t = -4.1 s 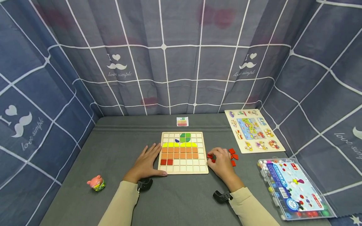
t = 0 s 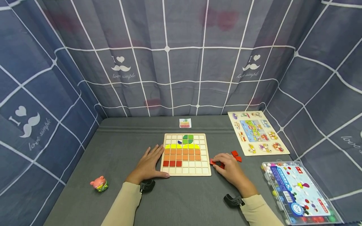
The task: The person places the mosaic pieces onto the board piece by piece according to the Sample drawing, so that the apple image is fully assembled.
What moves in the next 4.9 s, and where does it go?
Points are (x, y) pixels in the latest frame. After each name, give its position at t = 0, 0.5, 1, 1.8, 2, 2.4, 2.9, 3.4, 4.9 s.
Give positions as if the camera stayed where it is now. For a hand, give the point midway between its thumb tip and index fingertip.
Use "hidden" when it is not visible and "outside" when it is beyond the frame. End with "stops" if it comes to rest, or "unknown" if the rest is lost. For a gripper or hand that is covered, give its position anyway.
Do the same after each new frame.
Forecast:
red square mosaic tile: (213, 163) (194, 163) (185, 163) stops
red square mosaic tile: (235, 153) (235, 153) (235, 153) (235, 153) (234, 153) (234, 154) (233, 153) (215, 152) (192, 164)
right hand: (212, 166) (194, 168) (184, 168) (203, 158) (217, 155) (232, 154) (232, 154) (212, 155) (220, 162)

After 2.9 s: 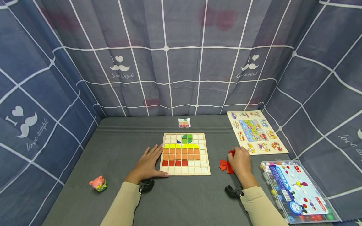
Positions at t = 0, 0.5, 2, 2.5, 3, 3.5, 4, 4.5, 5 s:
red square mosaic tile: (232, 153) (214, 151) (191, 163) stops
red square mosaic tile: (223, 163) (223, 163) (223, 163) (223, 162) (219, 161) (199, 163) stops
right hand: (231, 154) (211, 155) (219, 162) (222, 165) (218, 163) (199, 165) (196, 166) (201, 164) (223, 157)

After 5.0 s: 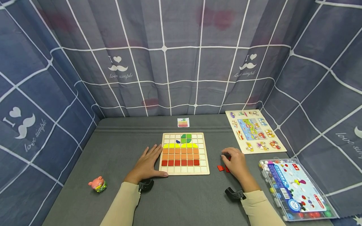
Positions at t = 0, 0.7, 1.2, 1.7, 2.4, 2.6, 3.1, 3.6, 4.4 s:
red quarter-circle mosaic tile: (236, 157) (236, 157) (224, 156) (199, 161) (163, 167) stops
right hand: (222, 156) (236, 158) (221, 157) (170, 170) (161, 174) (161, 174) (163, 172) (182, 162) (230, 160)

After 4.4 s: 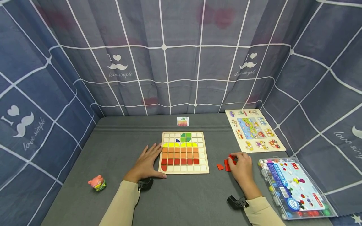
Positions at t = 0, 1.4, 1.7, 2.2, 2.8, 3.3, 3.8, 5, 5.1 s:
red square mosaic tile: (231, 158) (191, 163) (173, 167) (169, 168) stops
red square mosaic tile: (227, 163) (227, 163) (227, 163) (227, 163) (227, 162) (228, 162) (226, 160) (176, 168) (176, 168)
right hand: (230, 159) (188, 167) (171, 172) (167, 172) (203, 160) (223, 163) (225, 162) (175, 172) (175, 172)

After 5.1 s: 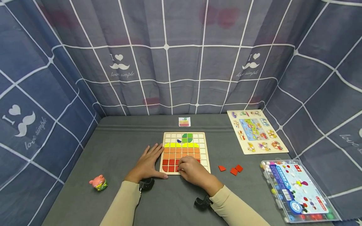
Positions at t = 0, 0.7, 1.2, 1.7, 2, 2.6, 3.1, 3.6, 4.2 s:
red square mosaic tile: (234, 171) (234, 171) (234, 171) (234, 170) (232, 168) (208, 166) (185, 168) stops
right hand: (176, 173) (206, 164) (229, 171) (231, 172) (230, 169) (205, 169) (183, 174) (185, 172) (223, 161)

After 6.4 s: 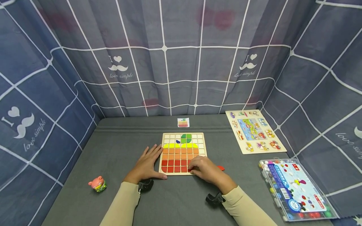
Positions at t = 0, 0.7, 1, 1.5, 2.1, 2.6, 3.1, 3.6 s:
red quarter-circle mosaic tile: (222, 168) (222, 168) (220, 169) (219, 169) (220, 169) (211, 169) (198, 168) (196, 168)
right hand: (188, 173) (219, 166) (220, 171) (216, 171) (218, 172) (210, 169) (197, 168) (195, 169)

